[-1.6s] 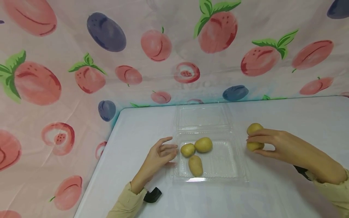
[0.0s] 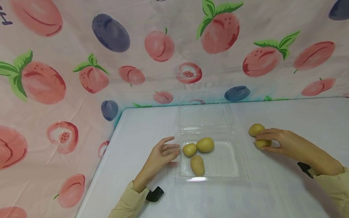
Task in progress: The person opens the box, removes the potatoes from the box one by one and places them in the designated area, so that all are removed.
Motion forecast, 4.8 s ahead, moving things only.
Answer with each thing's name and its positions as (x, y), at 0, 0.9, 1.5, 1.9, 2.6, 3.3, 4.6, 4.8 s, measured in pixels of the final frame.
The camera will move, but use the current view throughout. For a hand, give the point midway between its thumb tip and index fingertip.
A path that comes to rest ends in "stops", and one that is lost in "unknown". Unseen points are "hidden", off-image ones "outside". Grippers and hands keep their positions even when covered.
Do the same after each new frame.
right hand: (260, 146) (259, 143) (250, 141) (241, 141) (231, 141) (220, 142) (207, 145) (206, 145)

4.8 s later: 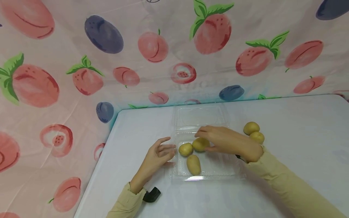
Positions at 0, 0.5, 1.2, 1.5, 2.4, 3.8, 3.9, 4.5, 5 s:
large oval yellow potato: (201, 144) (201, 144) (201, 147) (201, 147) (202, 145) (217, 134) (219, 134) (227, 131) (233, 128)
right hand: (202, 144) (201, 147) (201, 151) (200, 151) (201, 149) (215, 138) (216, 137) (224, 134) (230, 132)

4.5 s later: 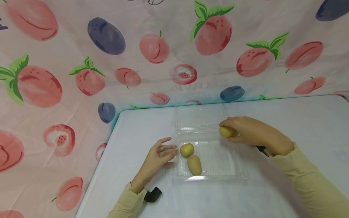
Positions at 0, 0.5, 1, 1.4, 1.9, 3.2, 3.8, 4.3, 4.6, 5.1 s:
large oval yellow potato: (228, 131) (234, 129) (242, 126) (249, 124) (258, 123) (272, 125) (271, 128) stops
right hand: (224, 134) (230, 132) (238, 130) (244, 128) (253, 125) (266, 127) (266, 130) (265, 131) stops

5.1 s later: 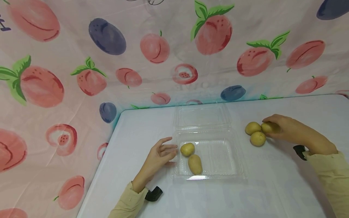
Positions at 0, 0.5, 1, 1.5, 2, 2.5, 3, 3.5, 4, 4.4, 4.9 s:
right hand: (264, 129) (260, 124) (252, 124) (243, 125) (233, 127) (222, 130) (215, 134) (207, 139) (204, 142) (200, 145) (196, 147)

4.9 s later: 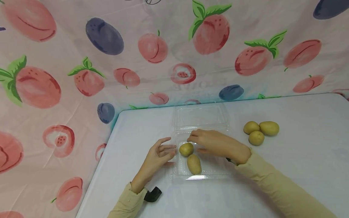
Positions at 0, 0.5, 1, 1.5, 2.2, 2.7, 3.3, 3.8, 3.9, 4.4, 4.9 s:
small oval yellow potato: (186, 150) (186, 150) (185, 150) (185, 151) (185, 152) (185, 151) (189, 148) (195, 144) (197, 143) (203, 140) (211, 138)
right hand: (195, 147) (189, 151) (186, 151) (186, 152) (185, 153) (186, 153) (188, 150) (195, 146) (196, 145) (202, 143) (210, 142)

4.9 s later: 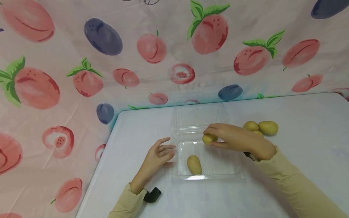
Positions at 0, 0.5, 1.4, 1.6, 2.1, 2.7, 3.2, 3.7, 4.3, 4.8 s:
small oval yellow potato: (210, 138) (218, 133) (231, 128) (233, 128) (239, 126) (247, 127) (251, 128) (258, 130) (267, 132) (273, 135)
right hand: (209, 141) (217, 137) (228, 131) (230, 131) (237, 130) (245, 130) (248, 131) (256, 132) (265, 134) (269, 138)

